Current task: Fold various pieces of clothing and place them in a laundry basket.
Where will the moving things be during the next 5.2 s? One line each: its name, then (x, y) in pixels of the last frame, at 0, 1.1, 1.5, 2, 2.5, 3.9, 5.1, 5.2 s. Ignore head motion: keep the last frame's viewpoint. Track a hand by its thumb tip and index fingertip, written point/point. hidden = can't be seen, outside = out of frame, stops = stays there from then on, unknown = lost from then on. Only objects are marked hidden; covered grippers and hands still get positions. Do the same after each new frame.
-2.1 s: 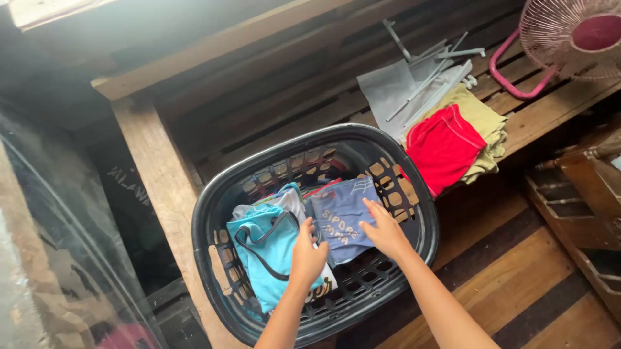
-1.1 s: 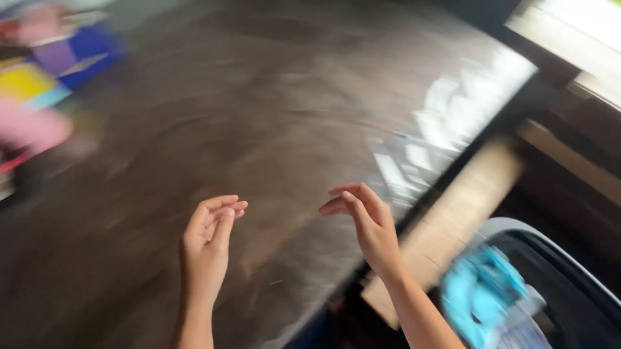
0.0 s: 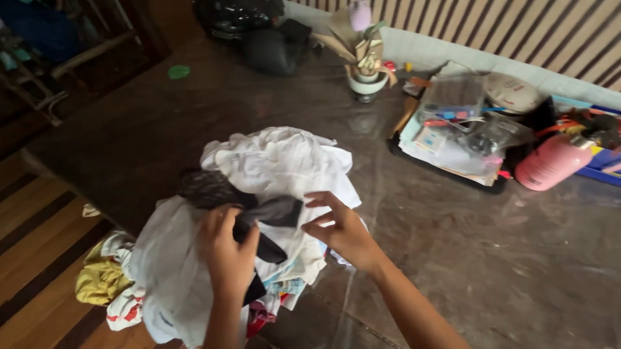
light gray pants: hidden hidden hidden hidden hidden hidden (502, 290) (506, 313)
brown dotted garment: (213, 192) (253, 222) (300, 233) (414, 256) (402, 265) (359, 216) stops
black garment: (257, 233) (254, 281) (290, 276) (334, 270) (338, 274) (319, 264) stops
small white cloth: hidden (258, 177) (332, 217) stops
left hand: (256, 225)/(241, 212) (238, 210)/(228, 186) (269, 240)/(281, 217) (421, 247)/(391, 201) (342, 203)/(341, 168) (290, 197)/(285, 178) (388, 269)/(391, 233) (429, 276)/(436, 240)
right hand: (306, 228)/(305, 198) (274, 213)/(274, 184) (346, 183)/(341, 170) (447, 266)/(451, 240) (433, 257)/(436, 247) (340, 238)/(342, 213) (574, 246)/(556, 227) (581, 258)/(555, 234)

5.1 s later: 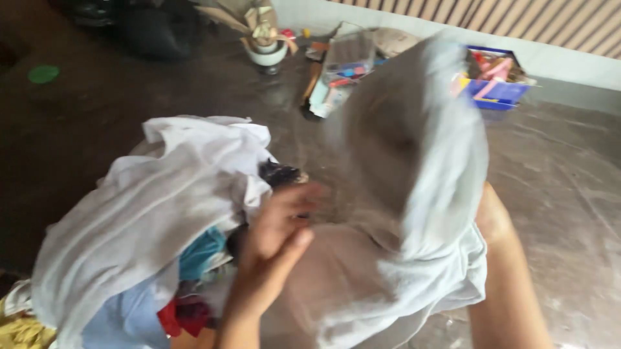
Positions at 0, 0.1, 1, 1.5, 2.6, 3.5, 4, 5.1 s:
light gray pants: (412, 223) (416, 240) (465, 314) (465, 302) (455, 316) (501, 261) (493, 274) (501, 312)
left hand: (302, 231)/(301, 198) (339, 227)/(343, 193) (525, 281)/(505, 279) (467, 234)/(478, 231) (453, 248)/(459, 246) (489, 237)/(486, 230) (457, 241)/(455, 227) (449, 238)/(440, 237)
right hand: (455, 171)/(442, 158) (458, 178)/(439, 164) (569, 244)/(525, 243) (503, 314)/(512, 301) (517, 289)/(522, 259) (553, 253)/(555, 230) (528, 308)/(509, 279) (559, 319)/(509, 278)

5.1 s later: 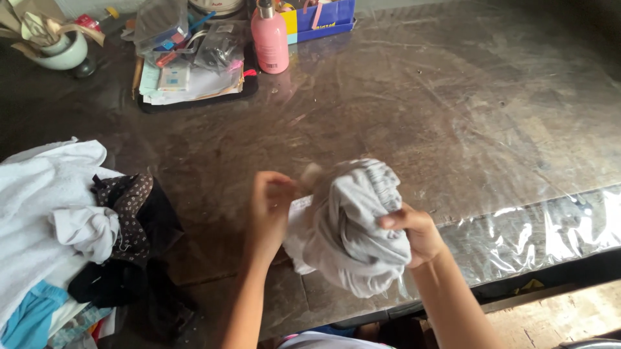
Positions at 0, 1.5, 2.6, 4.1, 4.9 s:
light gray pants: (351, 231) (332, 225) (353, 226) (370, 230) (347, 237)
left hand: (296, 185)/(296, 185) (269, 185)/(282, 183) (344, 224)/(346, 214) (247, 175)/(245, 185) (328, 221)/(314, 175)
right hand: (387, 217)/(354, 198) (356, 251)/(348, 232) (373, 191)/(356, 192) (441, 167)/(428, 171) (345, 222)/(341, 189)

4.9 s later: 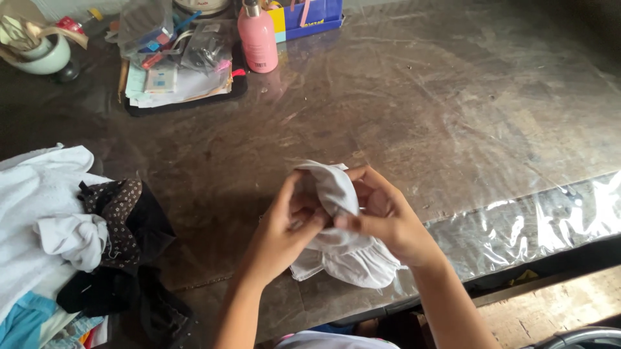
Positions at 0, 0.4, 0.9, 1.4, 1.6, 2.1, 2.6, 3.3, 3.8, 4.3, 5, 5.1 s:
light gray pants: (342, 233) (328, 222) (326, 217) (303, 206) (313, 207) (318, 217) (340, 191) (348, 198) (315, 213) (314, 210) (341, 214) (332, 217)
left hand: (322, 217)/(307, 172) (282, 194)/(284, 191) (190, 189)/(195, 189) (340, 218)/(335, 189) (328, 215)/(326, 205) (266, 187)/(264, 179) (323, 217)/(318, 205) (297, 196)/(303, 193) (275, 190)/(285, 184) (264, 203)/(273, 202) (330, 226)/(339, 206) (318, 207)/(326, 199)
right hand: (338, 217)/(334, 185) (334, 219)/(339, 190) (381, 185)/(383, 179) (352, 234)/(383, 225) (387, 216)/(389, 205) (380, 216)/(381, 208) (409, 157)/(384, 152) (428, 161)/(397, 166) (399, 165)/(403, 160) (381, 187)/(389, 188) (403, 161)/(380, 171) (408, 157)/(394, 170)

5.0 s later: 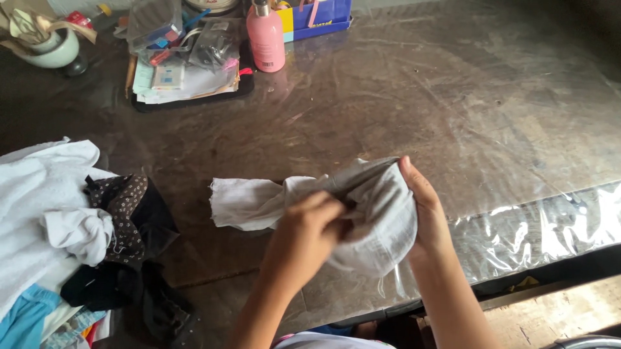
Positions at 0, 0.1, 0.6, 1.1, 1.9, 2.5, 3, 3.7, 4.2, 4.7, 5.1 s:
light gray pants: (344, 213) (335, 217) (318, 211) (318, 208) (315, 208) (299, 213) (310, 198) (340, 194) (338, 196) (346, 196) (343, 196)
left hand: (333, 225)/(343, 206) (321, 207)/(330, 198) (301, 183)/(307, 167) (271, 194)/(289, 160) (312, 210)/(307, 184) (323, 239)/(313, 193) (279, 219)/(281, 188) (311, 240)/(301, 232) (293, 217)/(295, 208) (285, 223)/(293, 210) (285, 222)/(293, 211)
right hand: (406, 162)/(383, 171) (411, 158)/(397, 171) (346, 188)/(356, 185) (382, 165)/(373, 164) (351, 175)/(344, 187) (339, 219)/(335, 194) (380, 181)/(374, 167) (312, 209)/(302, 206) (340, 176)/(324, 181) (299, 235)/(299, 227) (297, 243)/(299, 202)

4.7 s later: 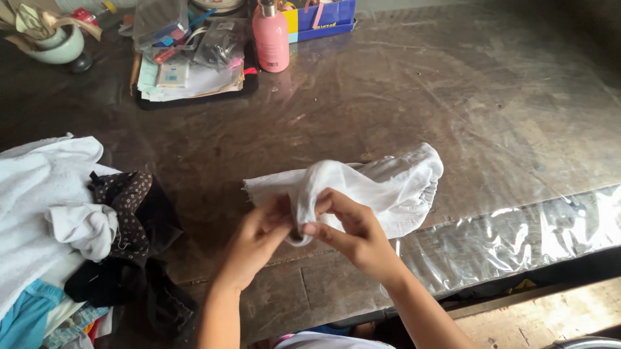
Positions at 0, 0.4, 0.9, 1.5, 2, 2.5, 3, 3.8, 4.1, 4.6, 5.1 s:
light gray pants: (354, 194) (351, 195) (314, 183) (321, 199) (347, 195) (346, 172) (357, 136) (359, 133) (369, 119) (367, 113) (378, 144)
left hand: (292, 220)/(299, 207) (291, 219)/(299, 209) (189, 184)/(198, 180) (183, 204)/(169, 206) (349, 227)/(333, 170) (257, 137)/(263, 109) outside (360, 9)/outside (315, 62)/(316, 28) outside (456, 46)/outside
right hand: (308, 232)/(308, 224) (305, 240)/(307, 198) (377, 189)/(383, 184) (384, 205)/(386, 196) (414, 172)/(411, 180) (459, 86)/(428, 94) (407, 112)/(399, 84) (452, 66)/(451, 42) (465, 6)/outside outside/(432, 8) outside/(378, 5)

